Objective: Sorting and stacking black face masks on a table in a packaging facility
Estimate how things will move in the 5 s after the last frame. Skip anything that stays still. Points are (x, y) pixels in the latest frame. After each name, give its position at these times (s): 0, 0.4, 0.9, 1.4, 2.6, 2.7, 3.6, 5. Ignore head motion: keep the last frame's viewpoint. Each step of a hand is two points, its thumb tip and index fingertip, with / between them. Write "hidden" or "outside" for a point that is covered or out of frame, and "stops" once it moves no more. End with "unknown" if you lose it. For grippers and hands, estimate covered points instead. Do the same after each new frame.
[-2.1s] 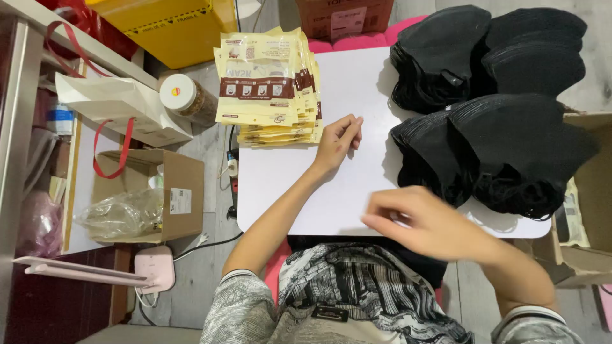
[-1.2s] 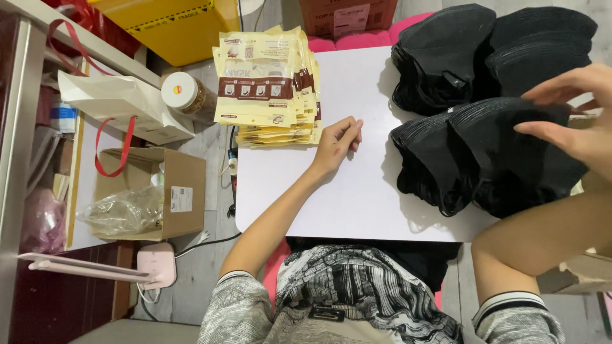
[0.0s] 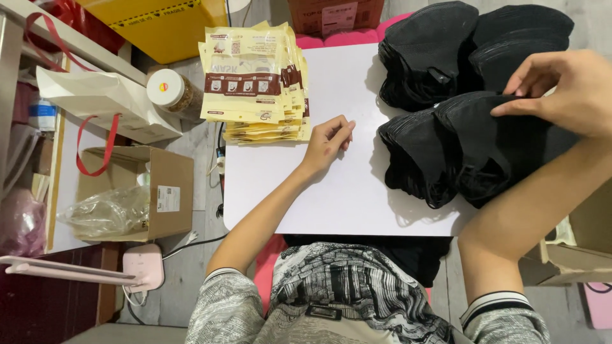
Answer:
black face mask: (507, 136) (512, 123) (515, 102) (422, 135) (358, 138) (358, 138) (355, 133) (351, 114)
left hand: (354, 125)/(346, 143) (355, 124)/(346, 142) (353, 125)/(352, 147) (353, 122)/(371, 140) (351, 138)/(368, 136) (350, 136)/(368, 139) (359, 155)/(381, 149) (352, 125)/(367, 126)
right hand: (491, 114)/(512, 94) (501, 85)/(514, 74) (540, 62)/(547, 65) (456, 126)/(448, 114) (391, 142)/(406, 140) (393, 139)/(407, 139) (391, 132)/(412, 134) (473, 99)/(490, 86)

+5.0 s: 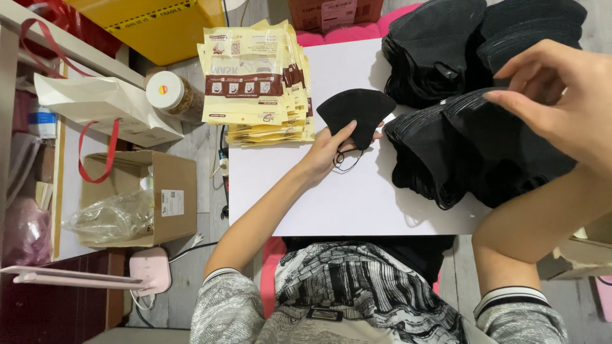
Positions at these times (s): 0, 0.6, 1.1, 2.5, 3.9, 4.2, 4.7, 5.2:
right hand: (483, 92)/(500, 79) (494, 99)/(509, 78) (500, 101)/(516, 78) (495, 102)/(510, 76) (498, 111)/(507, 84) (497, 110)/(512, 90) (498, 105)/(518, 89) (499, 98)/(521, 89)

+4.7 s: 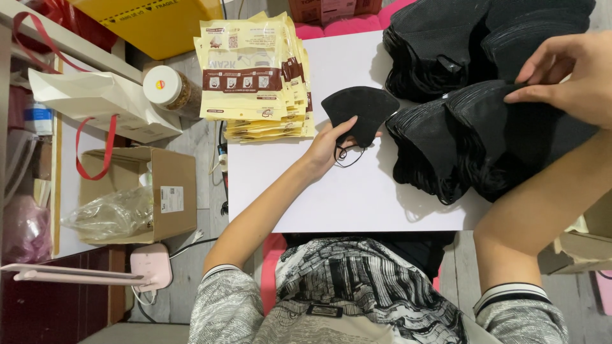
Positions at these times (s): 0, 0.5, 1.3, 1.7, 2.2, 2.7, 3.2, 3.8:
black face mask: (521, 126) (522, 125) (525, 123) (524, 121) (525, 120) (528, 116) (534, 110) (539, 103)
right hand: (503, 98)/(524, 82) (504, 91)/(527, 81) (511, 84)/(533, 74) (510, 78)/(525, 73) (513, 72)/(526, 74) (517, 65)/(532, 70) (530, 53)/(541, 60) (551, 43)/(557, 49)

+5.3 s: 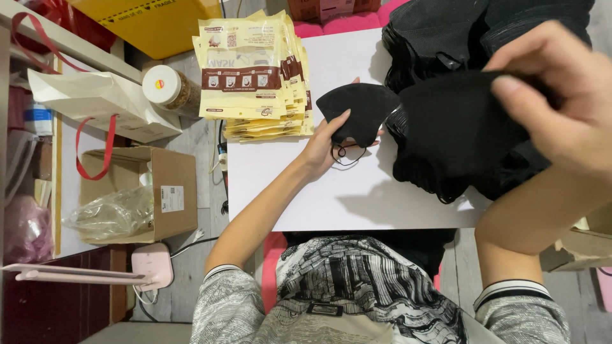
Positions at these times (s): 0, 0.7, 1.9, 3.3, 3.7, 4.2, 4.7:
black face mask: (359, 110) (363, 115) (362, 129) hidden hidden hidden hidden
black face mask: (464, 119) (380, 178) (365, 139) (362, 134) (354, 126) (357, 138) (356, 138)
left hand: (350, 111)/(354, 85) (341, 105)/(353, 78) (330, 113)/(364, 106) (347, 116)/(363, 105) (335, 107)/(350, 99) (342, 116)/(362, 112) (344, 116)/(365, 109)
right hand: (496, 79)/(493, 69) (393, 171)/(405, 160) (382, 122)/(398, 119) (377, 120)/(398, 112) (385, 124)/(405, 125) (389, 129)/(408, 135) (384, 131)/(404, 135)

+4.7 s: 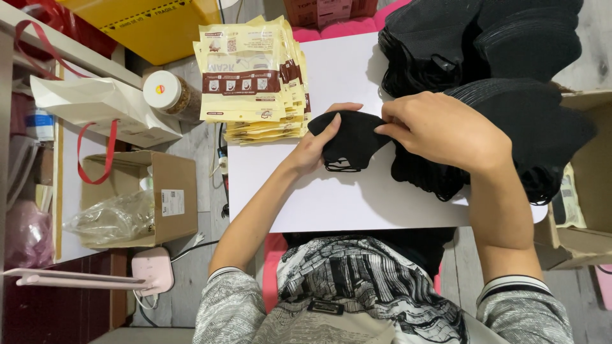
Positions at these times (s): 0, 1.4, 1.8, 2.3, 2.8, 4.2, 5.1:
black face mask: (352, 138) (360, 143) (362, 137) (357, 123) (353, 111) (350, 120) (349, 119)
left hand: (340, 116)/(360, 109) (356, 148)/(374, 122) (359, 148)/(373, 150) (357, 136)/(378, 131) (356, 121)/(375, 115) (353, 129)/(369, 121) (352, 128)/(369, 121)
right hand: (379, 130)/(399, 134) (388, 131)/(391, 130) (389, 123)/(395, 121) (394, 111)/(398, 99) (459, 86)/(471, 69) (490, 96)/(504, 72) (494, 99)/(506, 77)

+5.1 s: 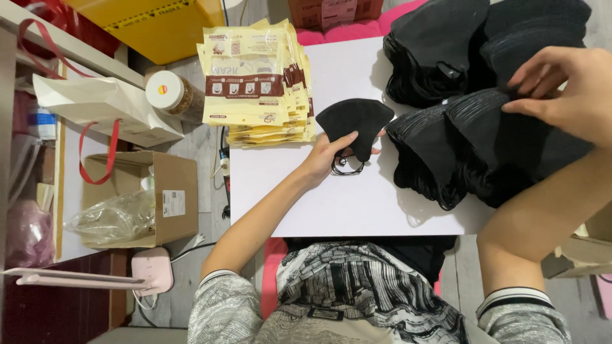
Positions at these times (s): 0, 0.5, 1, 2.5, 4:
black face mask: (518, 136) (518, 136) (518, 136) (521, 133) (545, 116)
right hand: (501, 108)/(515, 86) (507, 111)/(520, 89) (499, 115)/(514, 91) (499, 112)/(521, 97) (530, 71)/(539, 67)

